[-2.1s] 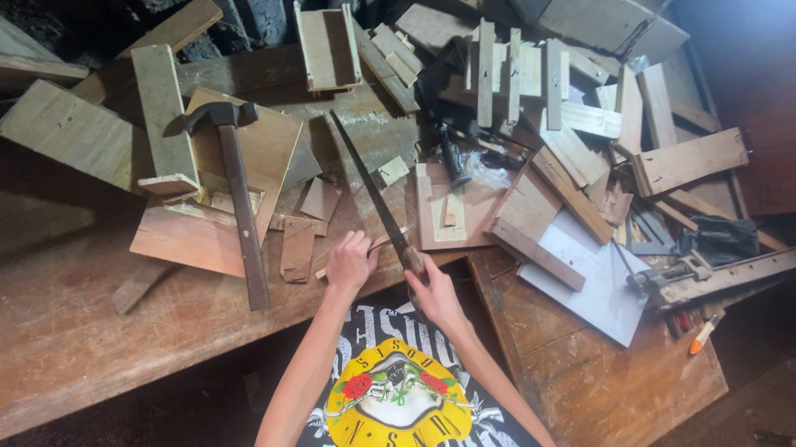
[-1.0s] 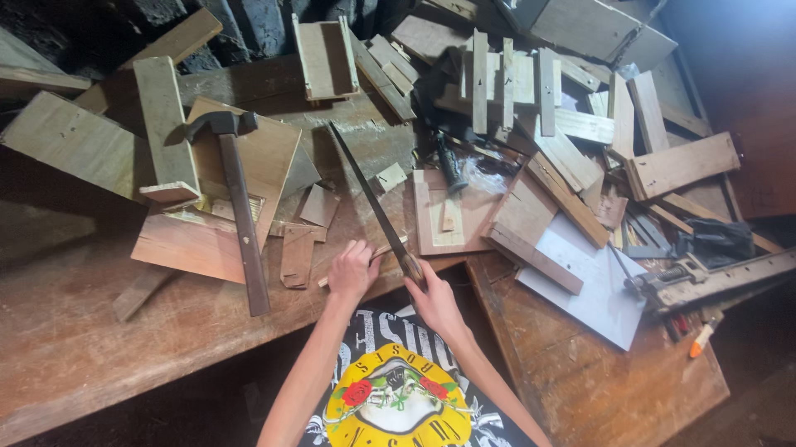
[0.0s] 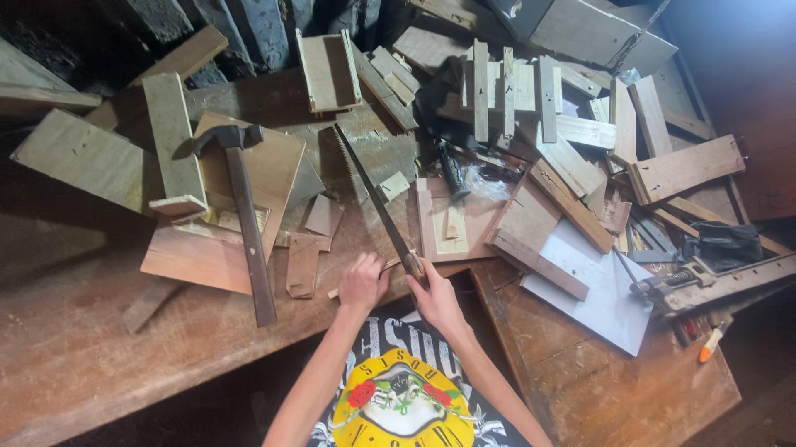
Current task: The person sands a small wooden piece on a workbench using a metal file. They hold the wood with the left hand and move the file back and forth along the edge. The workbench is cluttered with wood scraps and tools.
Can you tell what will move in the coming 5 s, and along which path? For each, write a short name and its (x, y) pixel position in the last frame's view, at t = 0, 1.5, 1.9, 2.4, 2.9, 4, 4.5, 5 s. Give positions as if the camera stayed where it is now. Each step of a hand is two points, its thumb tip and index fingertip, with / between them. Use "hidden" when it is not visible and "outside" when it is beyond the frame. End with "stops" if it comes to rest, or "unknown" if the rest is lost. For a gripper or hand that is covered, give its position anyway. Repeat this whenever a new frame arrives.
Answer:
long metal file with wooden handle: (381, 207) (385, 233) (383, 235) (370, 207) (372, 206) (378, 220) stops
right hand: (410, 283)/(415, 264) (417, 302)/(422, 285) (418, 306)/(425, 286) (404, 281)/(412, 260) (401, 275)/(406, 258) (409, 297)/(414, 279) stops

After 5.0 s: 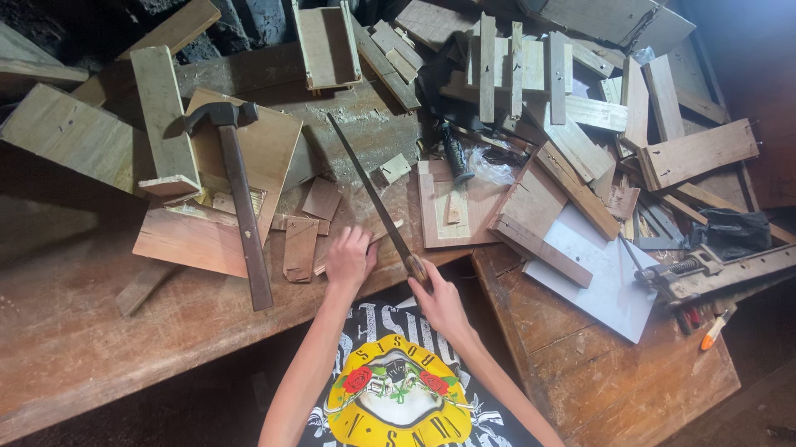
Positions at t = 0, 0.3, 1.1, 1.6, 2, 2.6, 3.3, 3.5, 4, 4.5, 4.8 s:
long metal file with wooden handle: (378, 202) (378, 199) (377, 189) (387, 201) (390, 199) (388, 196) (390, 204) (392, 205) (396, 203) (393, 203) (381, 191)
thin wooden strip: (358, 247) (360, 244) (363, 246) (366, 244) (368, 241) (369, 238) (367, 237) (365, 238) (367, 233) (368, 235) (361, 237)
right hand: (411, 277)/(416, 256) (409, 276)/(416, 255) (408, 262)/(414, 243) (421, 277)/(425, 255) (419, 275)/(422, 255) (419, 267)/(423, 247) (423, 272)/(430, 250) (425, 268)/(429, 253) (427, 276)/(430, 257) (426, 276)/(430, 260) (417, 263)/(423, 249)

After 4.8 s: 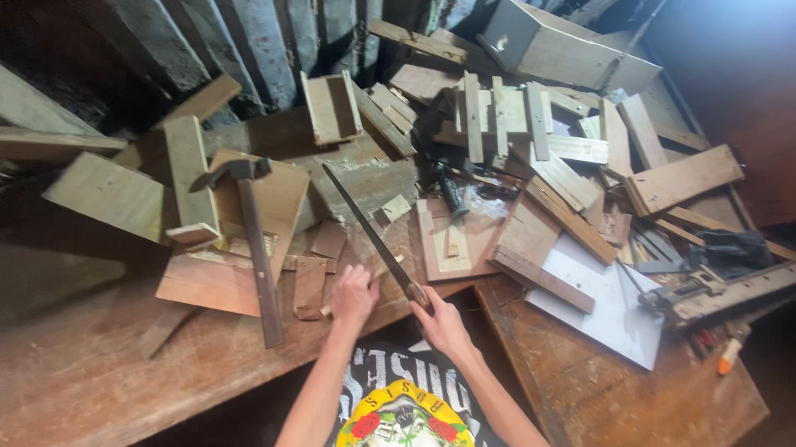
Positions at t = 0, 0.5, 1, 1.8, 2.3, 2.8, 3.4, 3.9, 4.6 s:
long metal file with wooden handle: (377, 240) (380, 241) (385, 248) (375, 241) (375, 252) (372, 252) (366, 242) (373, 234) (395, 225)
thin wooden strip: (362, 284) (364, 285) (365, 285) (358, 284) (356, 285) (359, 289) (363, 297) (359, 303) (344, 294)
left hand: (378, 278)/(372, 276) (377, 283)/(371, 280) (378, 282)/(372, 279) (375, 280)/(368, 276) (371, 277)/(364, 279) (372, 284)/(367, 282) (380, 289)/(375, 283) (378, 296)/(380, 283) (338, 278)/(350, 279)
right hand: (416, 306)/(421, 293) (412, 308)/(417, 295) (416, 316)/(422, 301) (408, 307)/(413, 293) (410, 315)/(415, 302) (407, 315)/(415, 299) (404, 299)/(412, 289) (413, 306)/(418, 291) (444, 295)/(450, 273)

